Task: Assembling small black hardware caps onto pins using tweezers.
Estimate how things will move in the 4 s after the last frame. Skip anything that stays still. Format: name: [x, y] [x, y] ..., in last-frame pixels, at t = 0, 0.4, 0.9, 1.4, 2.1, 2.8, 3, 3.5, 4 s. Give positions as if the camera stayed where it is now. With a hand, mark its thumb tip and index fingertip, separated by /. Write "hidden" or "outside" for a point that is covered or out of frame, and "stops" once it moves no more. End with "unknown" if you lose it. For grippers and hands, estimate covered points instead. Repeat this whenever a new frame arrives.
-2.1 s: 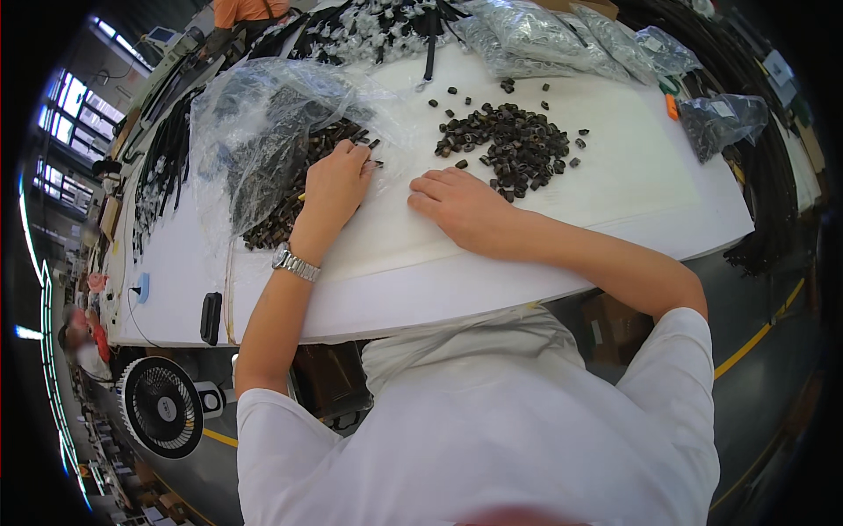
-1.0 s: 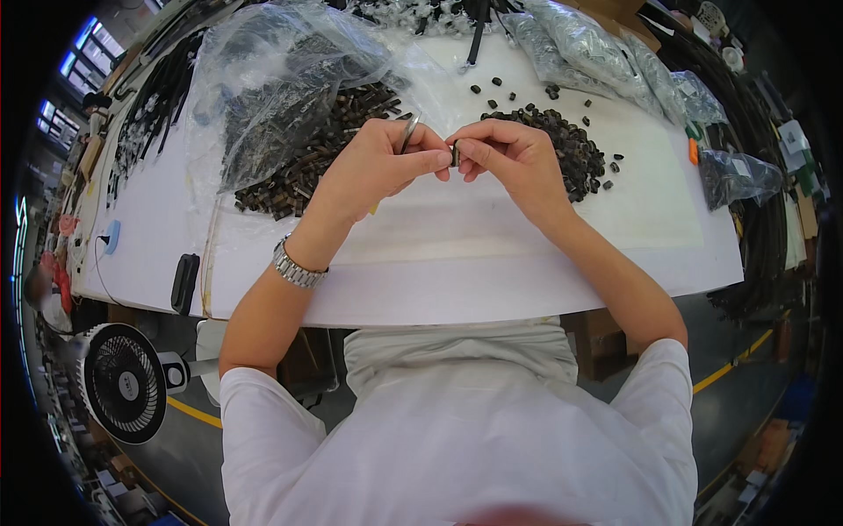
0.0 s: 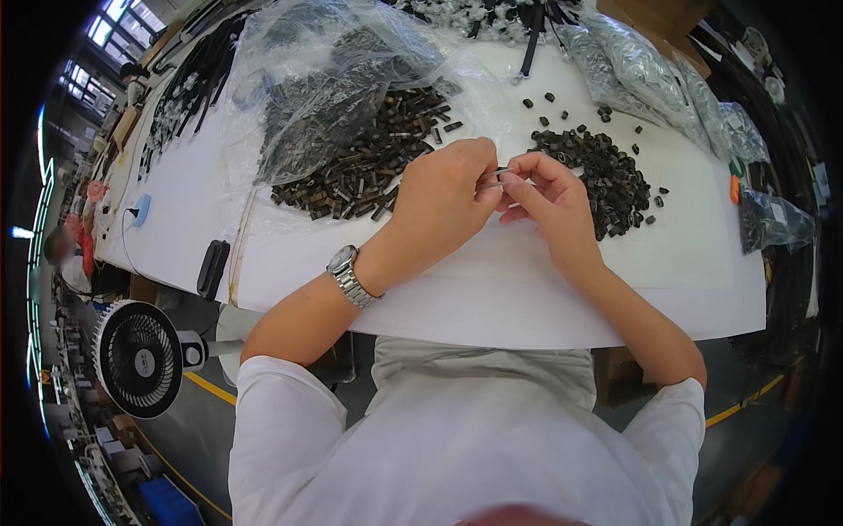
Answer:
metal tweezers with yellow end: [485, 181] [490, 205] [491, 210] [452, 179] [464, 182] [473, 179] [454, 174] [458, 172] [461, 161]
small black hardware piece: [501, 174] [502, 182] [505, 194] [507, 207] [507, 208] [506, 178] [510, 176] [503, 176] [512, 172]
left hand: [487, 178]/[481, 173] [487, 187]/[486, 179] [491, 186]/[487, 186] [497, 209]/[496, 204] [506, 215]/[500, 206] [502, 182]/[492, 178] [502, 171]/[506, 173] [493, 183]/[491, 173] [487, 183]/[483, 172]
right hand: [507, 175]/[503, 175] [508, 173]/[492, 179] [509, 183]/[497, 185] [517, 204]/[514, 206] [517, 211]/[523, 211] [511, 181]/[516, 176] [520, 178]/[521, 170] [512, 185]/[506, 173] [520, 183]/[516, 180]

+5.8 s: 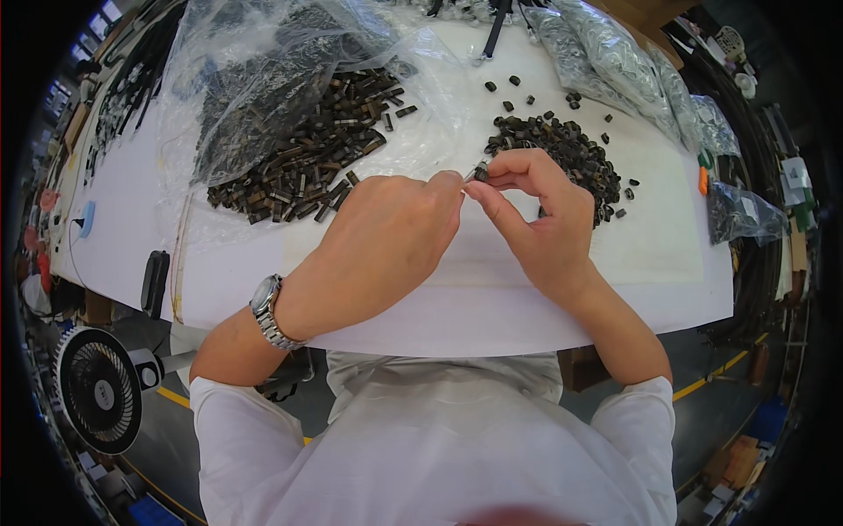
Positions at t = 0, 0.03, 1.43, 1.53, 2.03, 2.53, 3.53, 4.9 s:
metal tweezers with yellow end: [462, 181] [462, 182] [450, 217] [456, 220] [463, 182] [459, 188] [427, 168] [428, 169]
small black hardware piece: [481, 174] [481, 172] [481, 215] [484, 218] [487, 176] [488, 185] [468, 205] [471, 194]
left hand: [455, 205]/[444, 199] [454, 206]/[443, 200] [445, 217]/[427, 255] [452, 216]/[436, 258] [455, 183]/[447, 224] [458, 191]/[456, 184] [454, 200]/[447, 197] [451, 196]/[447, 194]
right hand: [479, 185]/[493, 168] [480, 184]/[494, 166] [499, 218]/[463, 206] [504, 215]/[463, 208] [494, 192]/[475, 172] [496, 195]/[484, 184] [490, 207]/[480, 188] [485, 203]/[471, 208]

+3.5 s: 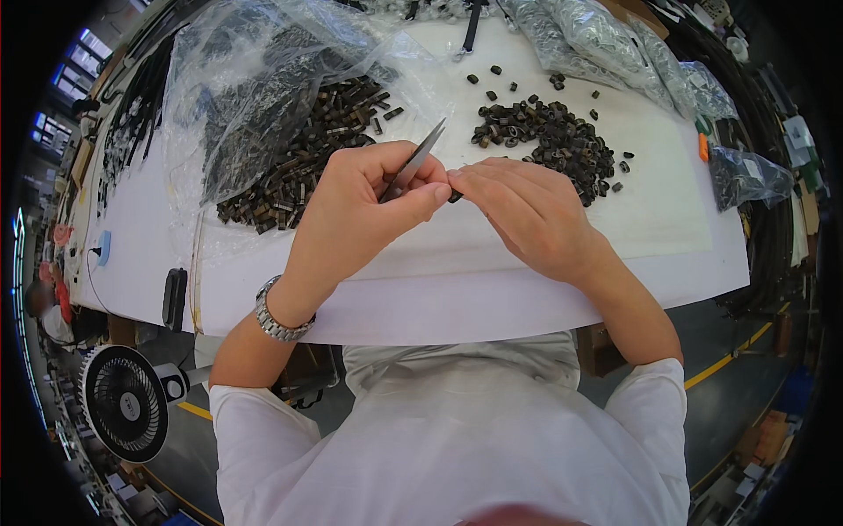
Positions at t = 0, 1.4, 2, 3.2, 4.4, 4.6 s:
metal tweezers with yellow end: [411, 164] [412, 165] [419, 191] [408, 161] [353, 115] [361, 123]
small black hardware piece: [454, 195] [456, 183] [452, 178] [459, 170] hidden hidden
left hand: [440, 191]/[434, 189] [437, 187]/[434, 186] [433, 187]/[430, 176] [446, 177]/[446, 172] [390, 126]/[392, 126] [366, 126]/[370, 117]
right hand: [477, 194]/[463, 176] [469, 190]/[457, 197] [465, 180]/[455, 183] [475, 173]/[461, 164] [507, 141]/[505, 133] [517, 130]/[521, 117]

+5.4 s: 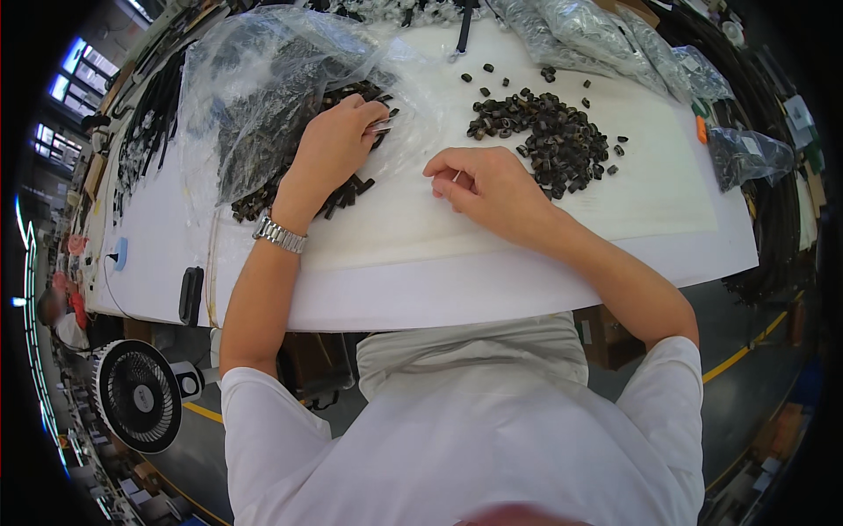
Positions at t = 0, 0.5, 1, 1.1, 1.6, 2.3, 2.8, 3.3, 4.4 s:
metal tweezers with yellow end: [374, 128] [386, 119] [383, 138] [383, 137] [408, 139] [462, 172] [416, 170] [386, 150] [412, 152]
small black hardware piece: hidden [413, 126] [435, 150] [436, 151] [438, 151] [438, 151] [438, 151] [438, 173] [433, 148]
left hand: [374, 126]/[377, 120] [400, 126]/[391, 126] [425, 149]/[426, 152] [427, 150]/[427, 154] [430, 157]/[421, 161] [448, 163]/[439, 151] [432, 154]/[424, 149] [436, 172]/[425, 174] [431, 154]/[419, 156]
right hand: [443, 185]/[434, 174] [446, 147]/[437, 141] [447, 141]/[444, 145] [447, 143]/[445, 147] [439, 147]/[441, 150] [461, 133]/[451, 147] [445, 150]/[433, 153] [450, 171]/[452, 175] [442, 152]/[450, 150]

